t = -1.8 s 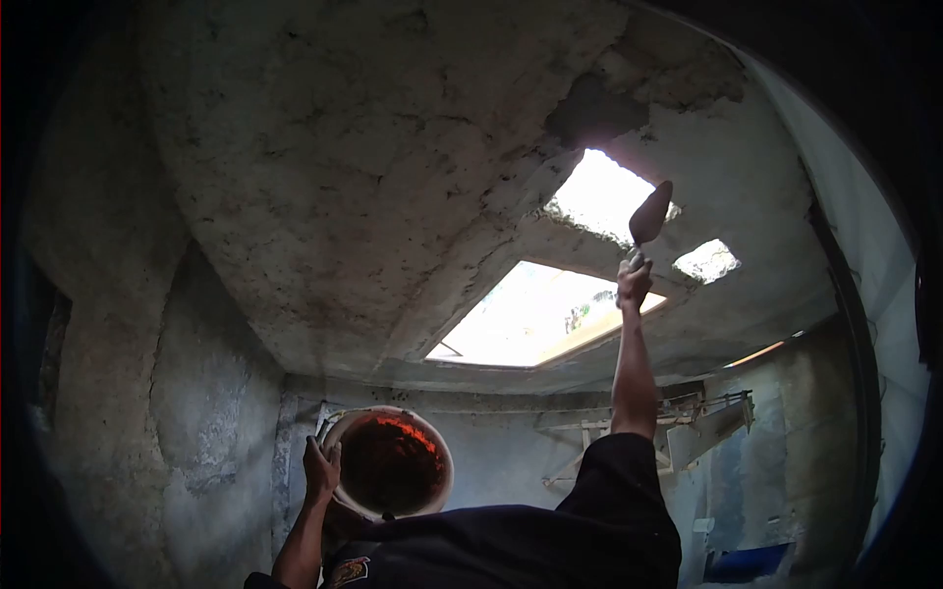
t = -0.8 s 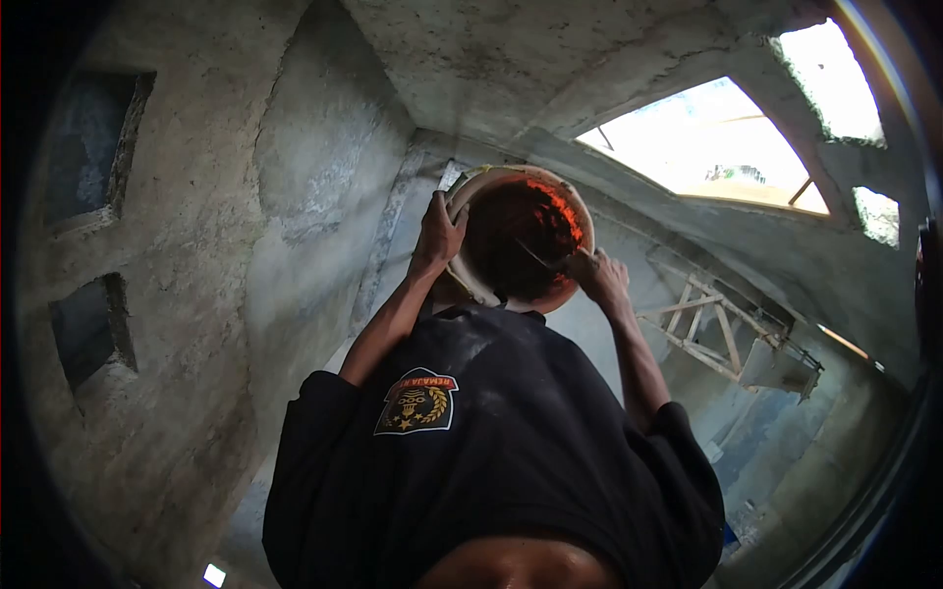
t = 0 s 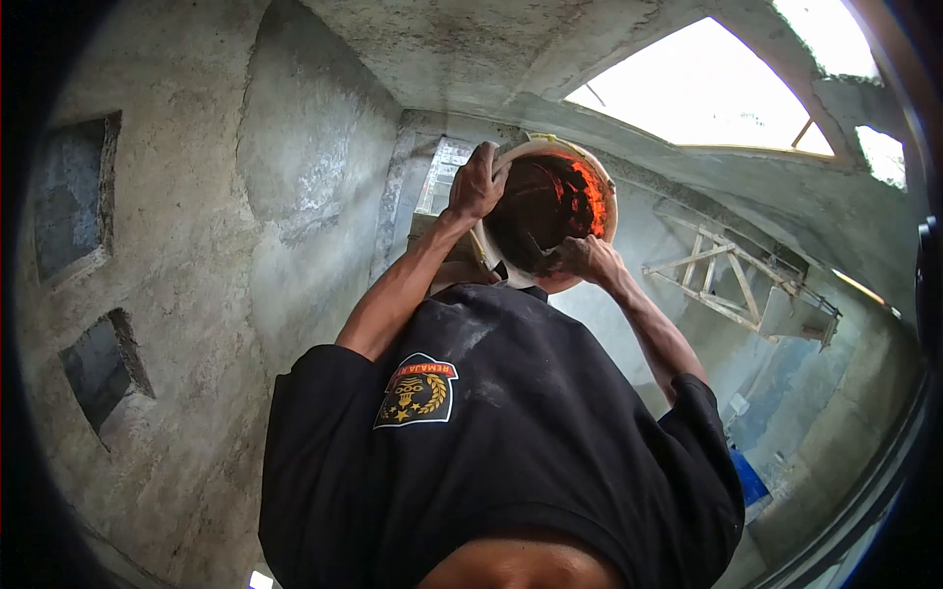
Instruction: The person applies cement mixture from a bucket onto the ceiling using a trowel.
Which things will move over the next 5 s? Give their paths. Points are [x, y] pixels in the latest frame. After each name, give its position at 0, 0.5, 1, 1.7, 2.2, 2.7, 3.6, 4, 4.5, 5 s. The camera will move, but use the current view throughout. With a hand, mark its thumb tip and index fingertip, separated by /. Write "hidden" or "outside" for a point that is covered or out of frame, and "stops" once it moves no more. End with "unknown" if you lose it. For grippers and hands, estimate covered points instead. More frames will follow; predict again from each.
orange cement bucket: [545, 214] [555, 219] [542, 208] [535, 205] [532, 201] stops
left hand: [507, 167]/[495, 153] [518, 167]/[506, 156] [482, 148]/[481, 151] [465, 159]/[459, 163] [462, 157]/[455, 159] [459, 155]/[450, 159] stops
right hand: [563, 263]/[566, 249] [550, 270]/[549, 256] [574, 286]/[577, 288] [800, 10]/outside unknown

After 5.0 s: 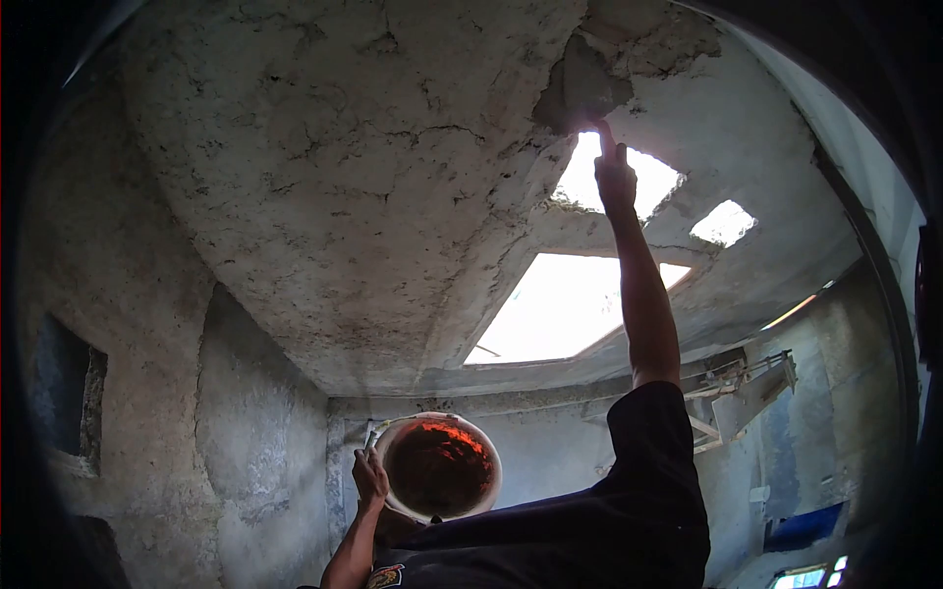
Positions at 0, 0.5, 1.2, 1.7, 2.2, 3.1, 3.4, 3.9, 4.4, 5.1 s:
pointed metal trowel: [586, 85] [595, 88] [583, 86] [582, 89] [585, 95] [601, 109] [579, 111] [607, 146] [597, 135] [608, 135]
right hand: [605, 159]/[606, 126] [613, 160]/[618, 127] [584, 159]/[593, 126] [592, 162]/[595, 130] [596, 167]/[599, 137] [596, 173]/[610, 146] [583, 179]/[592, 151] [607, 205]/[622, 188] [614, 192]/[627, 171] [638, 181]/[641, 167]

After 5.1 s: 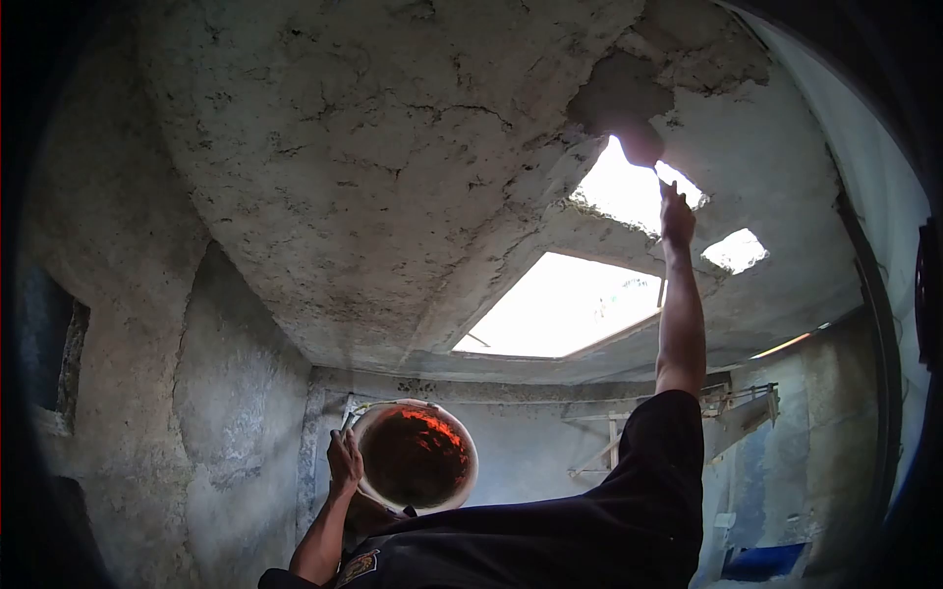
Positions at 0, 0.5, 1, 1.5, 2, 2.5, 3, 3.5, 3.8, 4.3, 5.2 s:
orange cement bucket: [413, 458] [413, 457] [412, 457] [412, 456] [413, 459] [412, 460] [412, 464] [413, 469] [419, 474] [428, 477] [431, 471]
pointed metal trowel: [639, 143] [632, 145] [694, 154] [687, 114] [672, 168] [665, 119] [568, 346] [456, 465] [447, 489] [452, 497] [435, 503]
left hand: [349, 433]/[342, 435] [351, 432]/[343, 434] [350, 431]/[340, 430] [350, 432]/[340, 432] [355, 435]/[341, 433] [354, 441]/[340, 439] [360, 446]/[334, 434] [361, 449]/[345, 446] [376, 445]/[361, 440] [389, 445]/[373, 439] [397, 439]/[383, 432]
right hand: [662, 195]/[668, 181] [649, 205]/[665, 189] [686, 211]/[704, 202] [679, 178]/[689, 160] [654, 225]/[669, 224] [656, 182]/[678, 168] [557, 394]/[571, 397] [486, 493]/[499, 481] [478, 499]/[483, 483] [484, 495]/[479, 485] [476, 519]/[477, 507]

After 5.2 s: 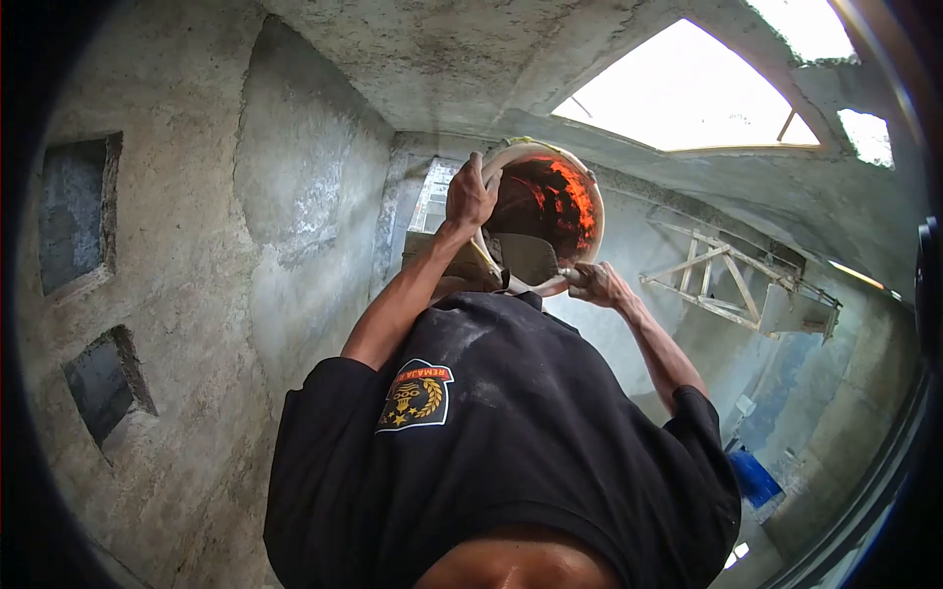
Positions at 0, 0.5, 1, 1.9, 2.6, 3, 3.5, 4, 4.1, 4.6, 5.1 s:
orange cement bucket: [535, 218] [527, 214] [522, 213] [522, 206] stops
pointed metal trowel: [529, 262] [565, 243] hidden hidden hidden hidden hidden hidden hidden hidden hidden
left hand: [500, 173]/[483, 164] [471, 162]/[462, 168] [456, 172]/[447, 176] [455, 165]/[446, 170] [450, 169]/[439, 174] stops
right hand: [571, 289]/[574, 275] [578, 282]/[579, 285] [787, 32]/[765, 20] unknown

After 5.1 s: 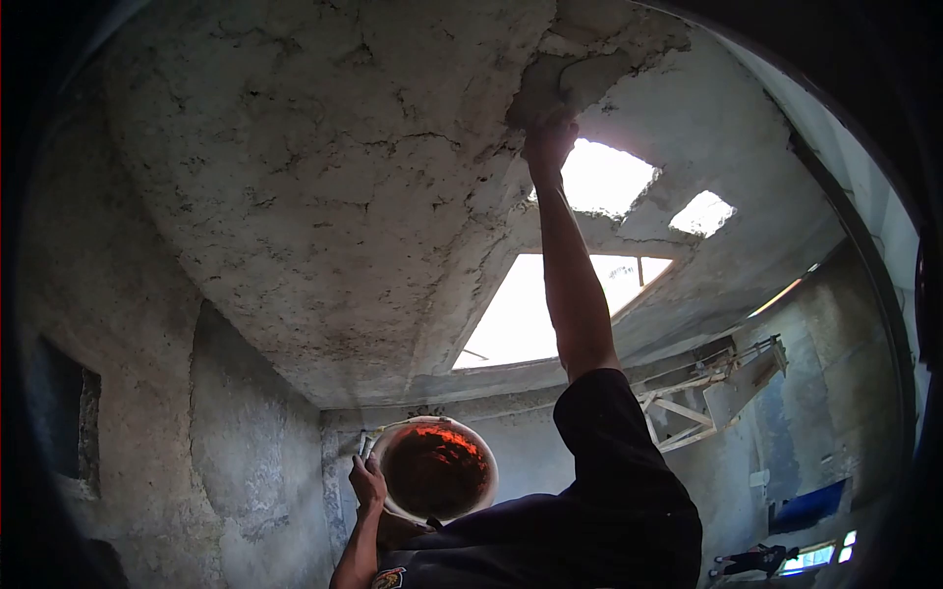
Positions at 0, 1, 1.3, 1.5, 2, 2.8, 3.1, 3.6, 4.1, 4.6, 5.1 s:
pointed metal trowel: [589, 84] [562, 92] [608, 91] [616, 98] [618, 111] [608, 95] [580, 102] [603, 94] [620, 183] [480, 426] [459, 497]
left hand: [371, 455]/[366, 462] [370, 456]/[363, 461] [369, 456]/[363, 460] [370, 455]/[364, 460] [370, 457]/[358, 457] [370, 457]/[361, 459] [370, 455]/[362, 459] [369, 456]/[358, 457] [370, 458]/[359, 459] [381, 459]/[367, 460] [394, 459]/[379, 458]
right hand: [539, 117]/[567, 111] [552, 147]/[571, 129] [608, 143]/[620, 142] [619, 150]/[631, 151] [622, 166]/[633, 163] [600, 146]/[610, 142] [565, 151]/[575, 145] [593, 147]/[603, 140] [598, 234]/[615, 229] [526, 449]/[532, 438] [481, 490]/[482, 486]

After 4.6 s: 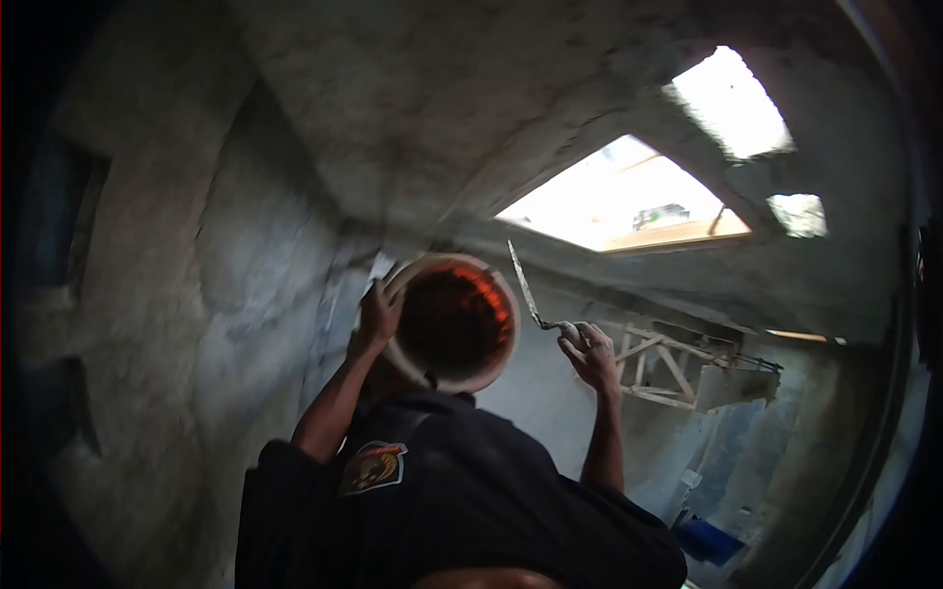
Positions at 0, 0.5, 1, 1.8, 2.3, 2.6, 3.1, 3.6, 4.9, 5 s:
pointed metal trowel: [528, 292] [468, 359] [488, 340] [828, 117] [854, 89] [855, 98] [845, 77] [851, 84] [851, 82] [858, 88]
left hand: [402, 289]/[386, 285] [418, 294]/[401, 287] [430, 290]/[416, 285] [406, 292]/[388, 282] [397, 294]/[375, 280] stops
right hand: [565, 338]/[574, 328] [494, 360]/[496, 356] [520, 365]/[530, 360] [782, 122]/[793, 132] [813, 79]/[806, 95] [808, 78]/[800, 92] [803, 70]/[801, 89] [811, 75]/[800, 90] [810, 71]/[806, 91] [812, 72]/[808, 92]

